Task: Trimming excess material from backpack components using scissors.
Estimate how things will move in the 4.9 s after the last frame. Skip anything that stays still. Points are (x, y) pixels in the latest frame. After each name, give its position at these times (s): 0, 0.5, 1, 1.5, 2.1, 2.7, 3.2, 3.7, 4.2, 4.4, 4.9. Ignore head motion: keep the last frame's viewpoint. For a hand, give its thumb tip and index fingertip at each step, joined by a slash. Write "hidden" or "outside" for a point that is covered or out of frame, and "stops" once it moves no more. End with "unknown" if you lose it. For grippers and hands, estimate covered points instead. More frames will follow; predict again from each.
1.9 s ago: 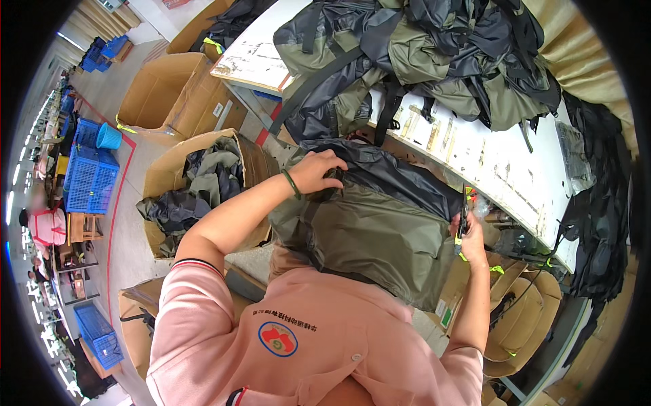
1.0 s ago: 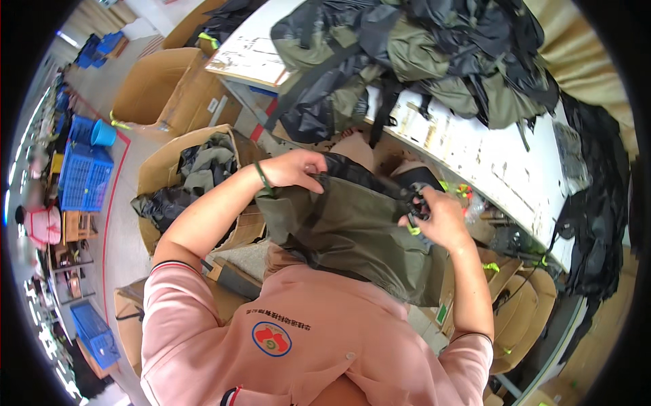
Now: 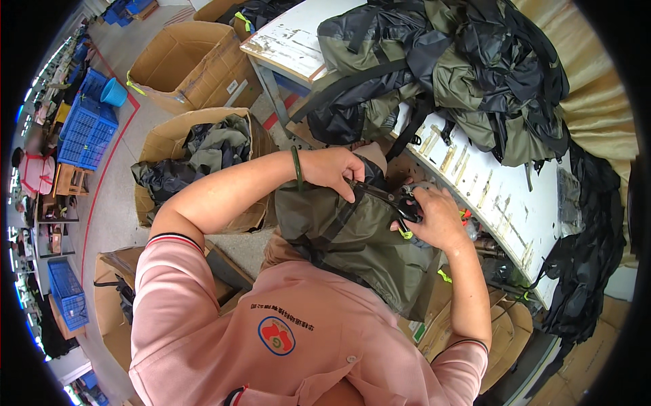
black scissors with yellow-wrapped handle: (395, 203) (399, 205) (409, 212) (398, 211) (445, 252) (423, 293) (434, 296) (433, 294) (441, 288) (424, 280) (441, 270)
olive and black backpack panel: (356, 239) (354, 236) (360, 239) (361, 240) (380, 229) (370, 221) (374, 219) (371, 217) (364, 215) (364, 227) (364, 220)
left hand: (351, 202)/(356, 190) (350, 202)/(355, 189) (351, 201)/(357, 181) (355, 211)/(369, 189) (355, 174)/(370, 154) (392, 289)/(396, 285) (402, 280)/(406, 279) (402, 280)/(406, 280) (403, 278)/(406, 278) (395, 248)/(398, 242) (319, 230)/(329, 213)
right hand: (397, 226)/(420, 206) (403, 224)/(422, 211) (409, 235)/(433, 221) (398, 238)/(422, 220) (433, 259)/(451, 254) (416, 308)/(433, 298) (437, 314)/(453, 301) (430, 311)/(450, 303) (425, 301)/(442, 293) (411, 294)/(421, 285) (428, 277)/(436, 274)

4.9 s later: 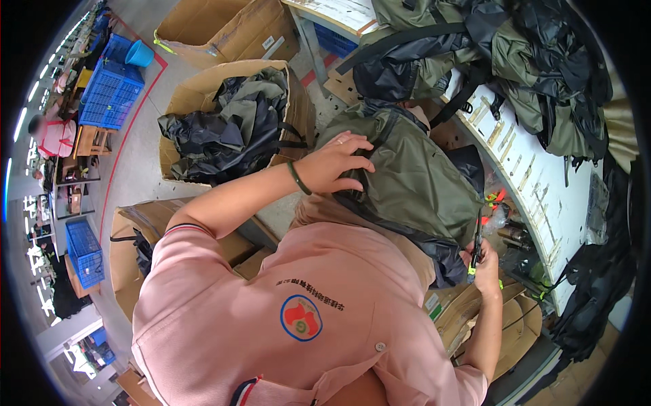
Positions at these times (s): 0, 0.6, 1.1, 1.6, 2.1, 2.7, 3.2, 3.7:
black scissors with yellow-wrapped handle: (476, 249) (478, 244) (478, 201) (503, 232) (551, 314) (477, 211) (482, 231) (477, 236)
olive and black backpack panel: (407, 183) (355, 154) (287, 104) stops
olive and black backpack panel: hidden hidden (543, 29) hidden (476, 206) (435, 205) (418, 171) (418, 189)
left hand: (359, 188)/(372, 171) (257, 113)/(255, 114) (495, 1)/outside unknown
right hand: (462, 255)/(470, 253) (477, 256)/(476, 246) (468, 212)/(476, 209) (494, 230)/(502, 227) (563, 302)/(560, 301) (465, 212)/(474, 208) (471, 231)/(478, 228) (473, 242)/(478, 234)

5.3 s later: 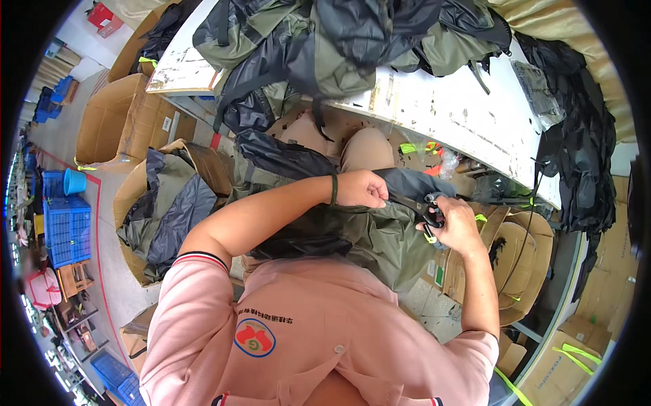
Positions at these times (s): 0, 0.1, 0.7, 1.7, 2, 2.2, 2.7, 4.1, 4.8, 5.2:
black scissors with yellow-wrapped handle: (423, 210) (426, 211) (428, 234) (409, 231) (408, 233) (404, 231) (418, 221) (418, 215) stops
olive and black backpack panel: (341, 218) (341, 217) (309, 220) (309, 210) (305, 210) (310, 209) (326, 207) (319, 204) stops
olive and black backpack panel: (356, 41) (356, 41) (383, 136) (447, 150) (474, 151) (564, 110) (400, 17) outside stops
left hand: (382, 209)/(382, 206) (381, 208)/(381, 205) (342, 112)/(353, 109) (399, 138)/(428, 90) (424, 122)/(439, 102) (484, 56)/(504, 37) outside (379, 218)/(377, 213) stops
right hand: (421, 226)/(437, 215) (427, 230)/(442, 216) (420, 235)/(416, 220) (414, 239)/(419, 231) (409, 240)/(412, 228) (408, 241)/(410, 227) (422, 230)/(429, 220) (427, 237)/(443, 219) (422, 233)/(438, 218) (421, 234)/(437, 218)

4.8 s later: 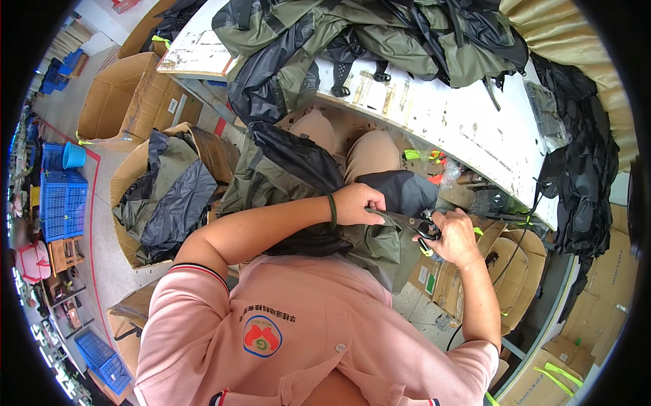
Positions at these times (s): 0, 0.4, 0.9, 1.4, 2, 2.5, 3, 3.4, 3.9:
black scissors with yellow-wrapped handle: (417, 223) (417, 223) (412, 213) (434, 200) (357, 180) (360, 179) (342, 178) (341, 179) (350, 177)
olive and black backpack panel: (320, 201) (321, 203) (310, 198) (308, 206) (288, 217) stops
left hand: (380, 223)/(378, 218) (381, 224)/(378, 219) (380, 220)/(380, 210) (284, 179)/(283, 165) (286, 177)/(292, 166) (288, 173)/(292, 165) (292, 179)/(296, 170) stops
right hand: (422, 240)/(440, 227) (421, 242)/(438, 227) (395, 223)/(406, 214) (428, 204)/(433, 203) (355, 197)/(378, 175) (352, 201)/(374, 181) (344, 198)/(366, 180) (341, 204)/(362, 182) (353, 199)/(372, 183)

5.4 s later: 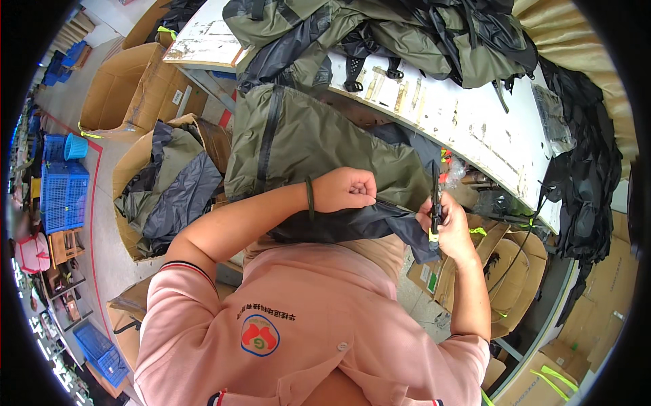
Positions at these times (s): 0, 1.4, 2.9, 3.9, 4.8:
black scissors with yellow-wrapped handle: (435, 208) (400, 208) (441, 169) (535, 250) (416, 168)
olive and black backpack panel: (325, 167) (275, 182) (165, 186) stops
olive and black backpack panel: (427, 28) (427, 28) (391, 62) (393, 147) (334, 188)
left hand: (373, 204)/(370, 203) (154, 167)/(163, 156) (466, 34)/(475, 4) (219, 197)/(225, 190) (336, 234)/(351, 218)
right hand: (422, 220)/(428, 212) (390, 225)/(398, 215) (425, 157)/(438, 157) (538, 233)/(540, 235) (413, 177)/(418, 164)

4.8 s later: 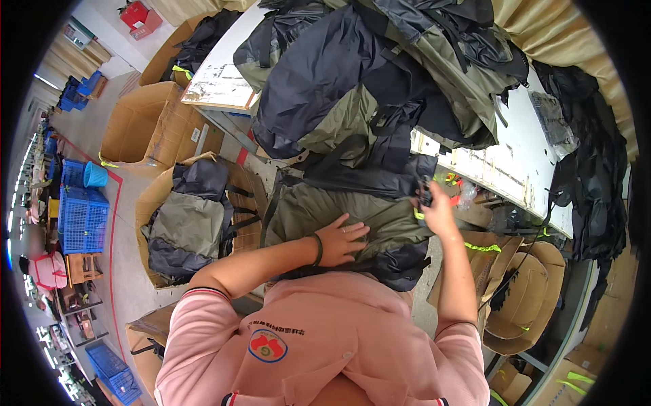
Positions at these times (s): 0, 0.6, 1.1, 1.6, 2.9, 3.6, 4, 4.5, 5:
black scissors with yellow-wrapped handle: (422, 193) (463, 225) (426, 214) (419, 209) (383, 203) (365, 203) (366, 206) (379, 203) (424, 244)
olive and black backpack panel: (346, 218) (360, 230) (353, 230) (351, 227) (325, 237) (323, 243) (325, 244) (320, 247) (348, 219)
left hand: (351, 262)/(364, 246) (366, 265)/(377, 262) (327, 174)/(332, 163) (322, 153)/(322, 149) (317, 205)/(310, 193) (323, 213)/(316, 198) (323, 215)/(317, 198) (319, 216)/(317, 199) (342, 227)/(346, 214)
right hand: (420, 202)/(424, 189) (452, 230)/(457, 222) (421, 228)/(423, 215) (411, 219)/(417, 207) (380, 223)/(399, 198) (368, 227)/(385, 200) (368, 230)/(388, 205) (381, 224)/(400, 207) (423, 259)/(424, 245)

